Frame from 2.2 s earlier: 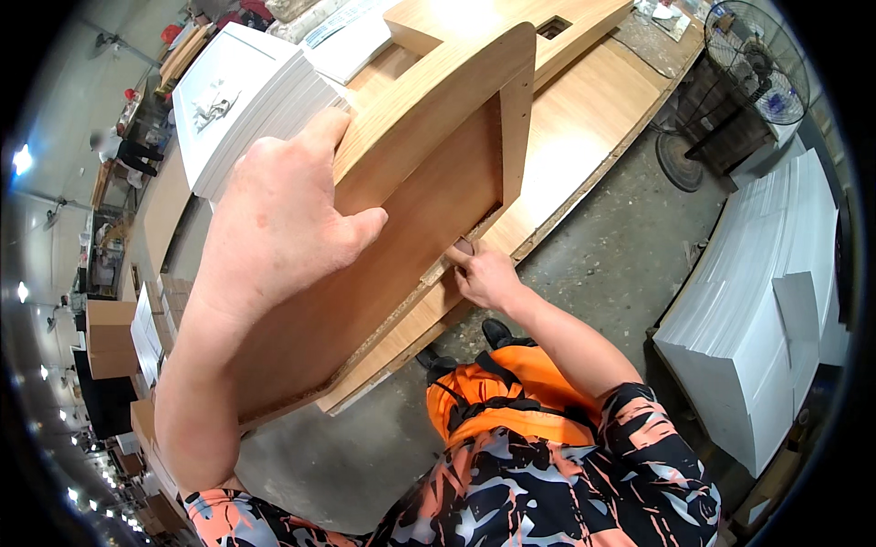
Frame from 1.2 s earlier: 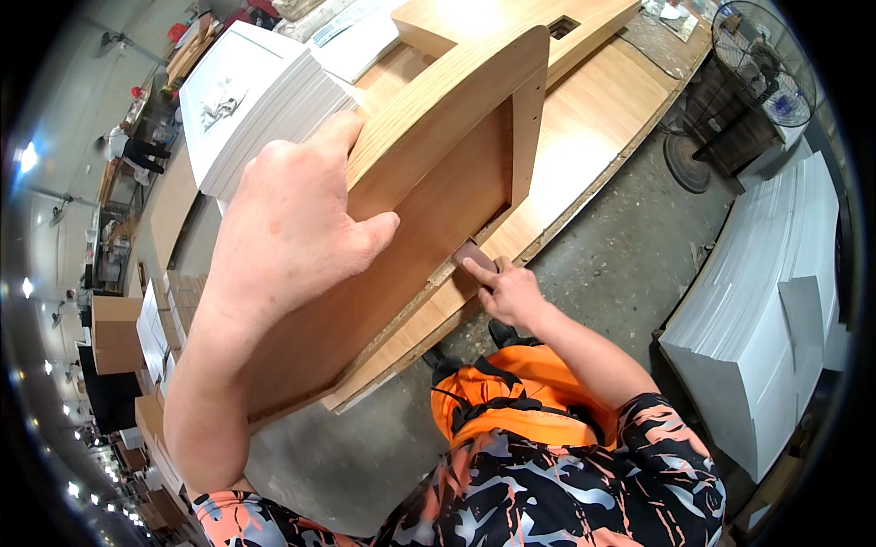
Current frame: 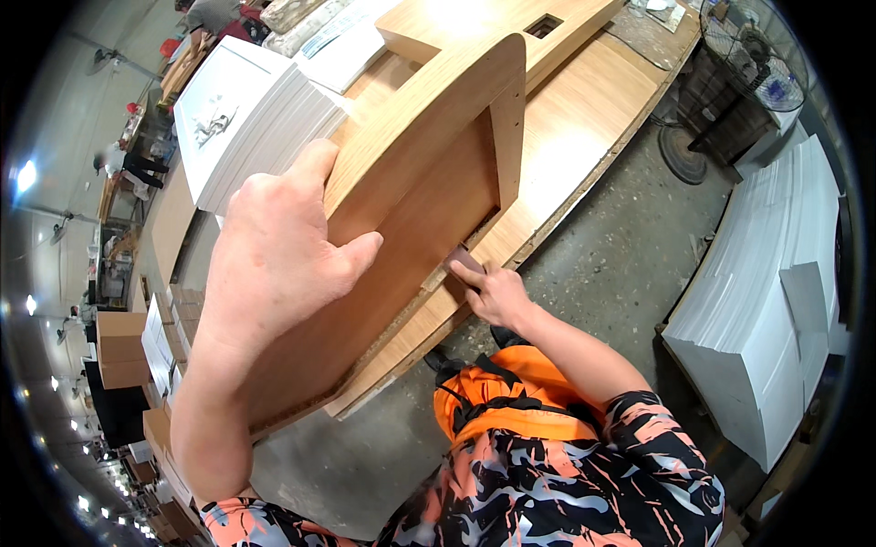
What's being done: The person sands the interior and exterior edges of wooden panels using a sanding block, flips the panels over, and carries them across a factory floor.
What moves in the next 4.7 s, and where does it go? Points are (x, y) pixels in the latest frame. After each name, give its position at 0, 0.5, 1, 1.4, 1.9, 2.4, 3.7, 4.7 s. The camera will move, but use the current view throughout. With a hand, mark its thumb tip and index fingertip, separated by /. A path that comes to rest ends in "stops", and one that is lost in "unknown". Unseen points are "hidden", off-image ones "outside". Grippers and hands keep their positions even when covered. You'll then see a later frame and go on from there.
wooden panel with rounded corner and cutout: (383, 246) (385, 248) (386, 242) (389, 247) (396, 244) (390, 246) (299, 296) (193, 342)
brown sanding block with white tip: (465, 264) (470, 265) (459, 259) (448, 267) (443, 277) (568, 227) hidden hidden
left hand: (359, 229)/(333, 179) (360, 231)/(333, 181) (356, 223)/(327, 177) (361, 227)/(323, 189) (356, 219)/(324, 179) (377, 228)/(336, 182) (240, 381)/(178, 332) (218, 407)/(190, 398)
right hand: (472, 289)/(455, 265) (478, 290)/(459, 266) (459, 285)/(447, 261) (446, 297)/(432, 269) (449, 310)/(433, 280) (572, 258)/(565, 229) (452, 186)/(453, 123) (132, 277)/(63, 253)

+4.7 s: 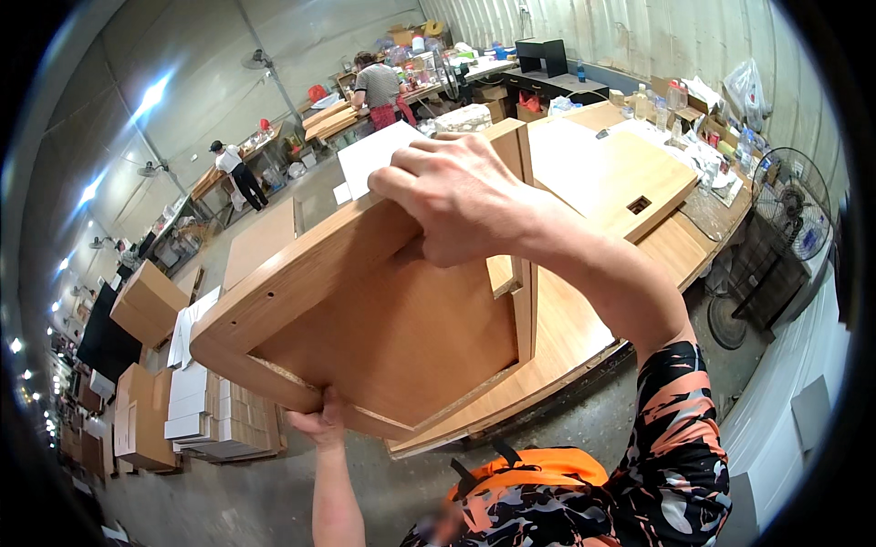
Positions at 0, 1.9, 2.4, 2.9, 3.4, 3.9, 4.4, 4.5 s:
wooden panel with rounded corner and cutout: (383, 315) (411, 287) (404, 295) (397, 304) (414, 291) (419, 291) (423, 291) (418, 298)
left hand: (323, 387)/(285, 370) outside/(504, 498) unknown
right hand: (414, 239)/(389, 184) (488, 184)/(463, 134) unknown

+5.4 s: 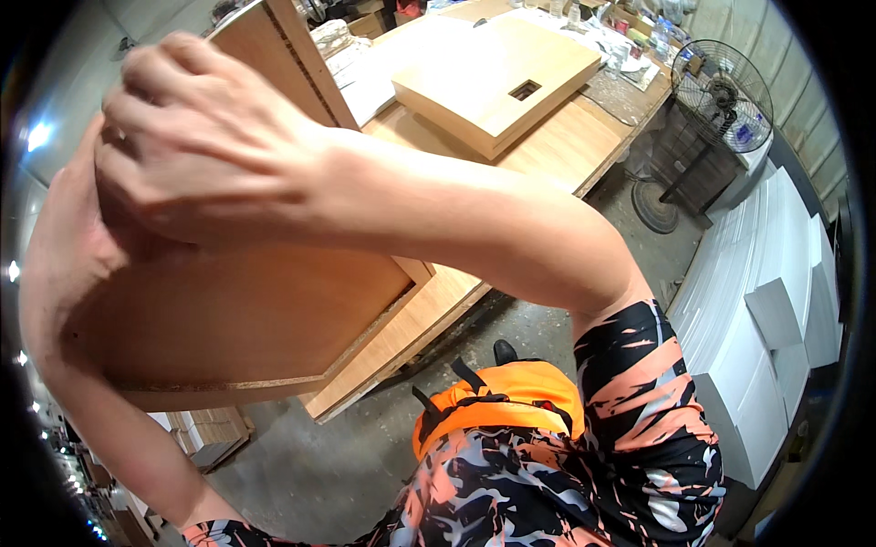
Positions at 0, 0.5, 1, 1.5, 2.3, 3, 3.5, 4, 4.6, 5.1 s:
wooden panel with rounded corner and cutout: (253, 280) (242, 237) (218, 239) (224, 249) (219, 254) (215, 261) (216, 251) (217, 241) (215, 219) (212, 224)
brown sanding block with white tip: (493, 216) (501, 207) (490, 214) (402, 241) (357, 211) (370, 221) (369, 217) (359, 212) (372, 217) (353, 208)
left hand: (189, 220)/(169, 119) (194, 186)/(165, 131) (210, 175)/(163, 138) (226, 171)/(172, 134) (220, 176)/(167, 136) (214, 175)/(162, 143) (198, 182)/(159, 132) (198, 182)/(157, 135) (199, 175)/(153, 135) (197, 166)/(163, 116)
right hand: (154, 199)/(150, 147) (491, 234)/(496, 201) (499, 241)/(494, 207) (448, 281)/(425, 219) (390, 259)/(372, 219) (393, 270)/(367, 218) (386, 273)/(367, 226) (378, 269)/(360, 213) (384, 267)/(360, 215) (374, 261)/(357, 208)

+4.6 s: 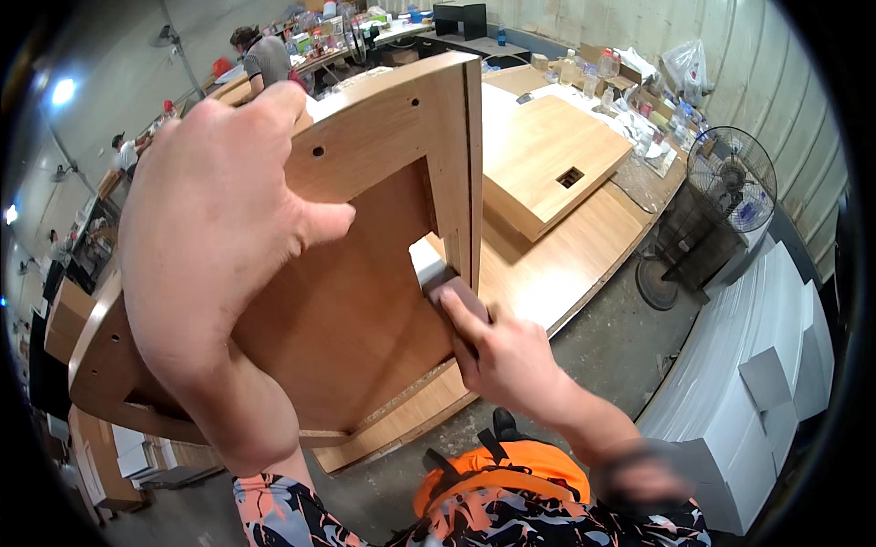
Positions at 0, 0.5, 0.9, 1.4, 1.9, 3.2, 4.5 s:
wooden panel with rounded corner and cutout: (322, 280) (311, 283) (311, 286) (308, 285) (326, 272) (281, 310) (290, 342)
brown sanding block with white tip: (450, 293) (435, 281) (439, 297) (428, 274) (445, 299) (454, 293) (470, 284)
left hand: (302, 219)/(250, 149) (299, 207)/(262, 127) (300, 195)/(271, 124) (302, 197)/(270, 133) (287, 188)/(249, 131) (322, 209)/(267, 163) (362, 179)/(336, 155)
right hand: (454, 342)/(438, 289) (446, 336)/(436, 281) (448, 347)/(440, 298) (439, 334)/(431, 276) (458, 358)/(444, 307) (468, 334)/(452, 288) (472, 302)/(453, 258)

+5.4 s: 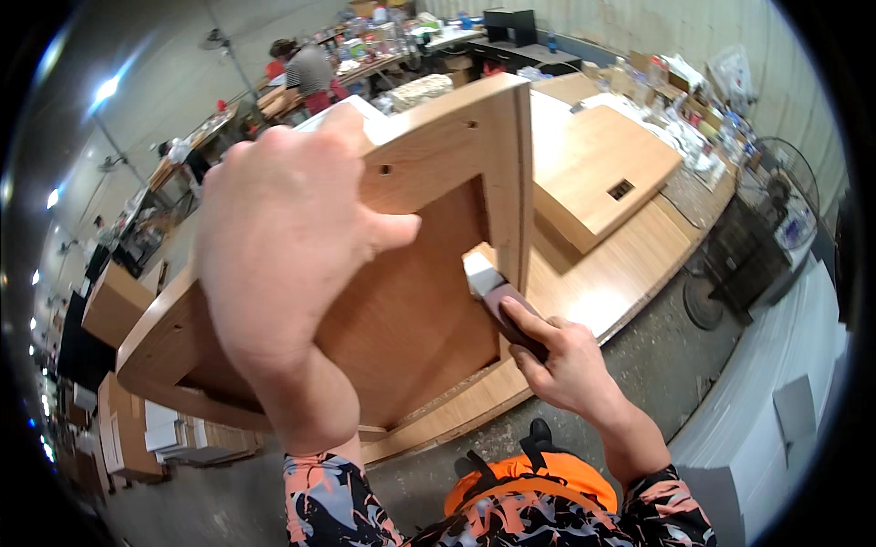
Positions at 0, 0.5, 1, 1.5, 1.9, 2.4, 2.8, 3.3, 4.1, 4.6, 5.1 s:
wooden panel with rounded corner and cutout: (376, 287) (396, 277) (392, 275) (391, 271) (403, 264) (407, 273) (401, 265) (395, 274) (410, 269) (416, 290) (432, 296)
brown sanding block with white tip: (505, 305) (494, 297) (523, 324) (489, 299) (493, 289) (483, 286) (480, 280) (489, 305) (491, 287) (500, 316) (496, 302)
left hand: (381, 221)/(335, 162) (366, 221)/(322, 160) (364, 219)/(316, 164) (352, 209)/(308, 156) (354, 211)/(312, 163) (351, 213)/(331, 166) (350, 214)/(328, 166) (350, 217)/(321, 166) (359, 228)/(330, 175) (367, 239)/(333, 187) (376, 248)/(335, 193)
right hand: (521, 350)/(509, 301) (509, 346)/(494, 297) (546, 380)/(535, 327) (504, 356)/(496, 300) (505, 340)/(494, 287) (490, 333)/(483, 283) (488, 332)/(480, 281) (501, 347)/(492, 296) (492, 332)/(488, 279) (502, 364)/(497, 305) (500, 354)/(493, 298)

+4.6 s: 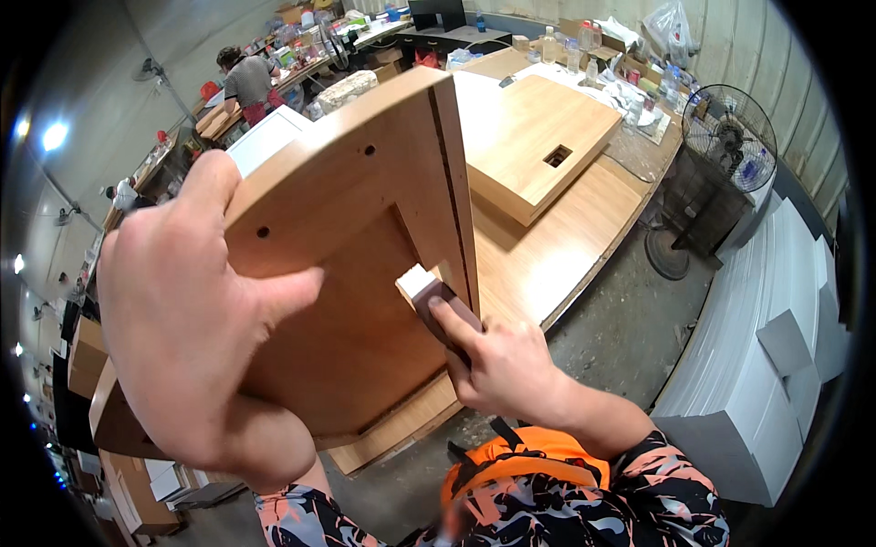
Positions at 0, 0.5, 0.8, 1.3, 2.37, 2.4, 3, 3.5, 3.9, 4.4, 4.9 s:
wooden panel with rounded corner and cutout: (322, 301) (339, 304) (328, 299) (335, 318) (334, 380) (336, 378) (359, 345) (358, 333) (380, 326) (362, 341) (350, 338)
brown sanding block with white tip: (439, 306) (432, 294) (512, 358) (504, 283) (508, 311) (508, 311) (508, 311) (508, 311) (508, 279) (490, 323) (356, 362)
left hand: (269, 258)/(225, 217) (277, 266)/(226, 223) (270, 254)/(222, 211) (284, 285)/(215, 244) (267, 465)/(242, 468) (273, 462)/(250, 466) (306, 433)/(274, 437) (289, 399)/(258, 364) (312, 360)/(296, 353) (314, 346)/(288, 321) (299, 351)/(293, 313)
right hand: (449, 354)/(433, 296) (446, 344)/(428, 289) (531, 387)/(522, 358) (504, 314)/(510, 270) (365, 276)/(348, 263) (364, 276)/(348, 264) (383, 244)/(370, 237) (380, 258)/(351, 240) (512, 294)/(514, 263) (502, 352)/(501, 322) (392, 393)/(378, 366)

